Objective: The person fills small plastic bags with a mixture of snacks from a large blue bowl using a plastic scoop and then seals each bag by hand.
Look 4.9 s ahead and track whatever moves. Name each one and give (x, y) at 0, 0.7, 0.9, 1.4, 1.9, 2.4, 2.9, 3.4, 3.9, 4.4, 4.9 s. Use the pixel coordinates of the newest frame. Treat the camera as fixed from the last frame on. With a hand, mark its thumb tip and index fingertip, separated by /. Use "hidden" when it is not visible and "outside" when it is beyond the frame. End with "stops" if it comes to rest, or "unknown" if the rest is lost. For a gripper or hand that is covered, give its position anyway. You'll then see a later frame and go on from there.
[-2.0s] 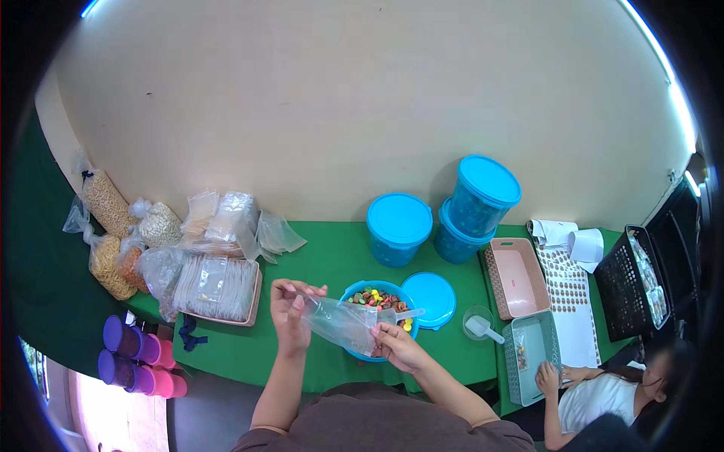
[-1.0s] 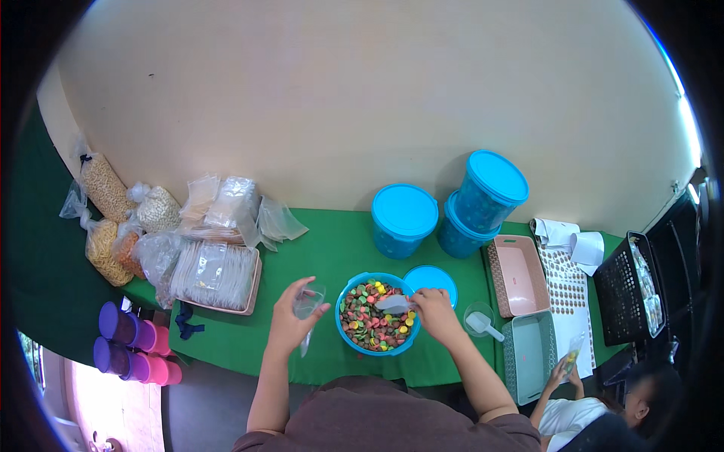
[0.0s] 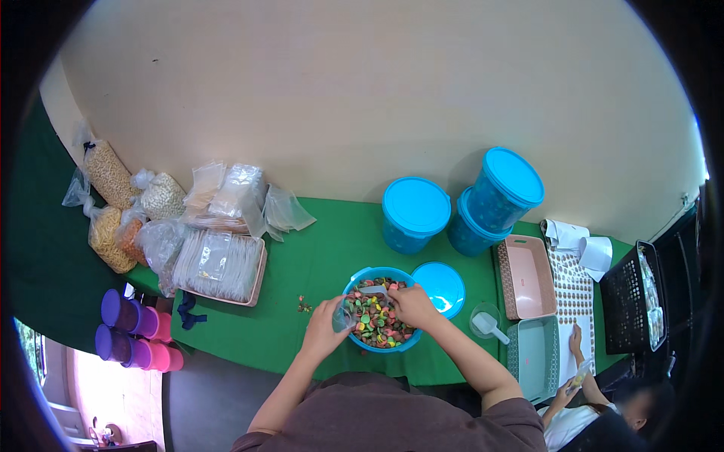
clear plastic scoop: (376, 292) (381, 301) (389, 296) (399, 302) (398, 288) (399, 287) (406, 289) (411, 284) (409, 301) (393, 309) (416, 297)
small clear plastic bag: (342, 319) (345, 322) (349, 321) (345, 315) (360, 303) (360, 304) (360, 310) (383, 300) (343, 304) (330, 305) (363, 309)
left hand: (354, 328)/(343, 298) (356, 330)/(348, 299) (361, 330)/(353, 295) (383, 326)/(383, 289) (386, 310)/(378, 275) (389, 311)/(379, 278) (395, 315)/(387, 282) (396, 309)/(384, 274) (337, 279)/(330, 252) (336, 299)/(326, 253) (388, 324)/(395, 280)
right hand: (395, 302)/(393, 299) (391, 300)/(396, 305) (406, 293)/(411, 302) (407, 298)/(412, 298) (401, 276)/(413, 274) (410, 276)/(416, 274) (414, 280)/(422, 280) (422, 286)/(434, 288) (415, 295)/(424, 292) (403, 303)/(407, 304) (429, 288)/(439, 288)

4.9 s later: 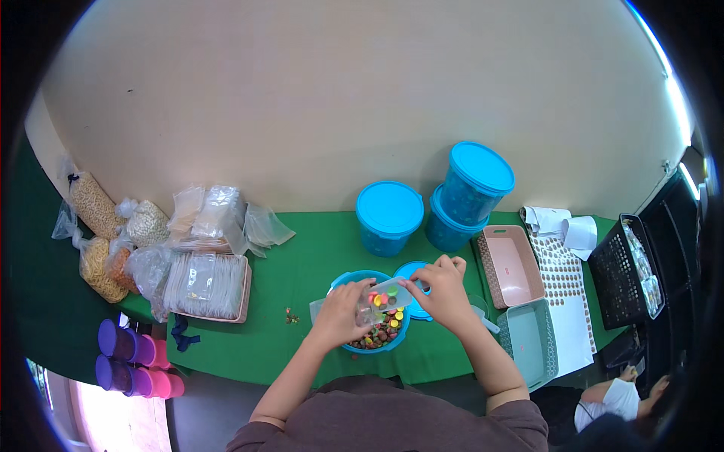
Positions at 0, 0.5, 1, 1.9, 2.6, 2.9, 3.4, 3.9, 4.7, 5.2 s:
clear plastic scoop: (393, 295) (393, 295) (405, 284) hidden (392, 310) stops
small clear plastic bag: (343, 312) (345, 310) (347, 301) (421, 336) (486, 326) (493, 344) (533, 330) (515, 341) stops
left hand: (371, 325)/(372, 282) (369, 323)/(352, 288) (364, 315)/(344, 288) (407, 315)/(410, 308) (480, 338)/(475, 313) (474, 330)/(479, 318) (418, 308)/(417, 286) (256, 303)/(249, 295) (220, 295)/(219, 292) (213, 293)/(214, 292)
right hand: (405, 285)/(415, 284) (408, 288)/(417, 288) (420, 278)/(426, 282) (424, 315)/(414, 313) (474, 332)/(482, 310) (491, 324)/(484, 321) (542, 310)/(538, 318) (478, 276)/(482, 267) (269, 295)/(265, 282) (277, 295)/(274, 284)

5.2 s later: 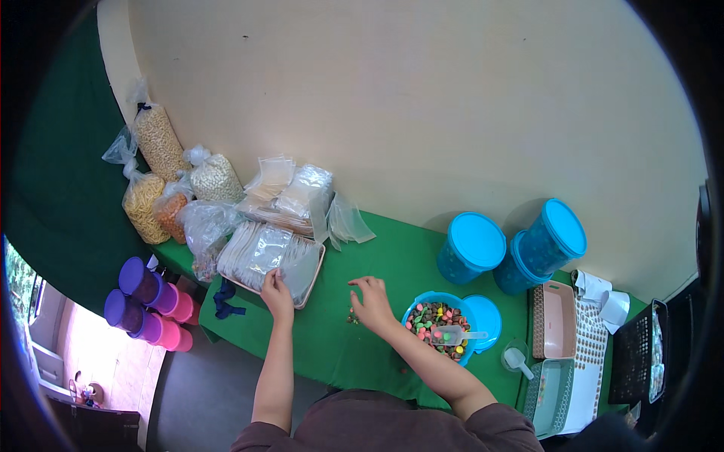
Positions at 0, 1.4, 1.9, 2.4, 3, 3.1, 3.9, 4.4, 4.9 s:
small clear plastic bag: (296, 271) (427, 316) (446, 326) (462, 325) (442, 309) (440, 312) (447, 333) (429, 330) (406, 319)
left hand: (280, 272)/(280, 271) (402, 331)/(403, 320) (419, 333)/(422, 318) (436, 342)/(435, 333) (428, 342)/(425, 342) (432, 344)/(430, 343) (443, 350)/(455, 330) (446, 339)/(439, 320) (390, 292)/(388, 282)
right hand: (354, 294)/(354, 282) (429, 333)/(431, 333) (424, 343)/(430, 343) (433, 341)/(444, 345) (433, 344)/(437, 335) (437, 341)/(445, 327) (460, 348)/(473, 341) (479, 335)/(472, 324) (450, 346)/(436, 352)

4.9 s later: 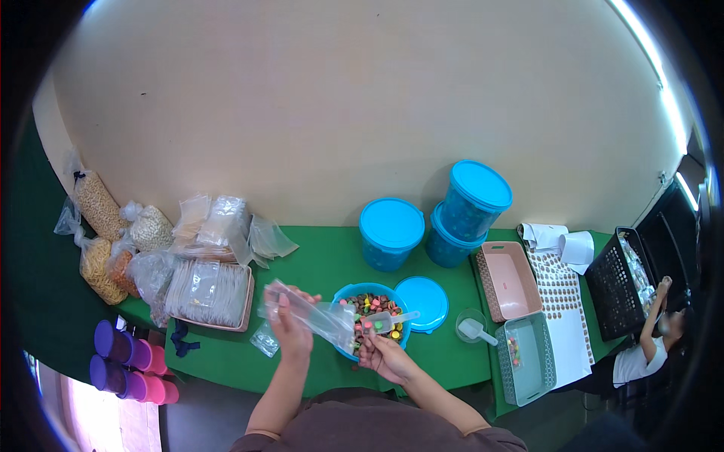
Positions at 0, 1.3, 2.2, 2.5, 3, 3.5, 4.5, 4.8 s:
clear plastic scoop: (387, 322) (390, 311) (374, 322) (367, 318) (364, 319) (378, 308) (391, 304) (391, 301)
small clear plastic bag: (311, 316) (307, 329) (312, 333) (315, 334) (315, 333) (329, 323) (352, 320) (353, 319)
left hand: (286, 295)/(287, 286) (323, 326)/(308, 306) (330, 332)/(315, 312) (333, 333)/(319, 314) (332, 333)/(318, 315) (346, 333)/(333, 303) (381, 331)/(375, 295) (383, 326)/(374, 293)
right hand: (376, 334)/(362, 343) (408, 318)/(409, 317) (390, 326)/(394, 329) (383, 324)/(383, 315) (380, 317)/(382, 316) (400, 306)/(403, 311) (401, 295)/(405, 297) (398, 292)/(404, 293)

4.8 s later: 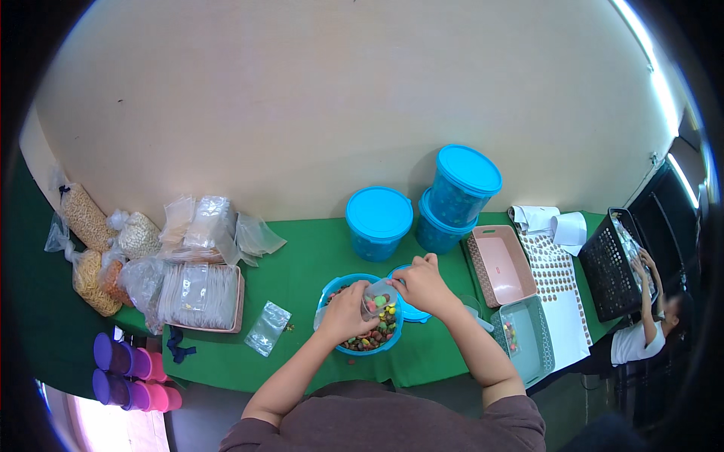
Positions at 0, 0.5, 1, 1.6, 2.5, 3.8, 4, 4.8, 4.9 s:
clear plastic scoop: (382, 296) (382, 289) (397, 282) (377, 315) (367, 304) (369, 296) (372, 292) (370, 297) (367, 290)
small clear plastic bag: (346, 313) (340, 311) (344, 302) (314, 325) (305, 318) (314, 311) (329, 308) stops
left hand: (378, 319)/(367, 285) (378, 314)/(367, 282) (363, 302)/(342, 275) (280, 291)/(321, 255) (290, 301)/(304, 258) (335, 315)/(323, 270) (352, 321)/(347, 276) (364, 321)/(357, 271) (364, 318)/(353, 269)
right hand: (391, 284)/(397, 284) (392, 276)/(398, 276) (415, 273)/(416, 274) (388, 309)/(391, 304) (378, 304)/(379, 301) (384, 291)/(387, 296) (389, 286)/(393, 290) (382, 290)/(391, 293) (382, 286)/(391, 289)

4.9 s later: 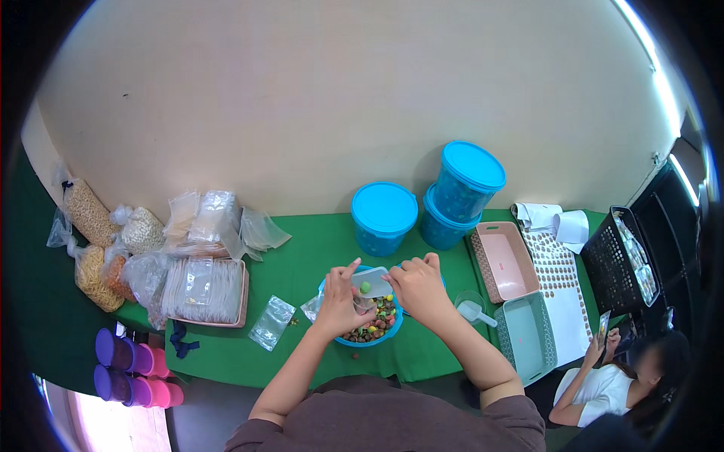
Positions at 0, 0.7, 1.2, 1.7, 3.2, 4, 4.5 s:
clear plastic scoop: (373, 284) (372, 304) stops
small clear plastic bag: (336, 305) (335, 297) (366, 313) (398, 326) (481, 331) (512, 340) (515, 339)
left hand: (370, 312)/(359, 262) (331, 292)/(300, 255) (371, 309)/(333, 260) (394, 315)/(392, 310) (480, 311)/(485, 312) (413, 304)/(415, 289) (272, 319)/(272, 313)
right hand: (388, 279)/(397, 283) (380, 300)/(386, 292) (386, 299)/(384, 295) (407, 312)/(404, 307) (501, 309)/(482, 303) (513, 337)/(517, 331) (507, 295)/(522, 282)

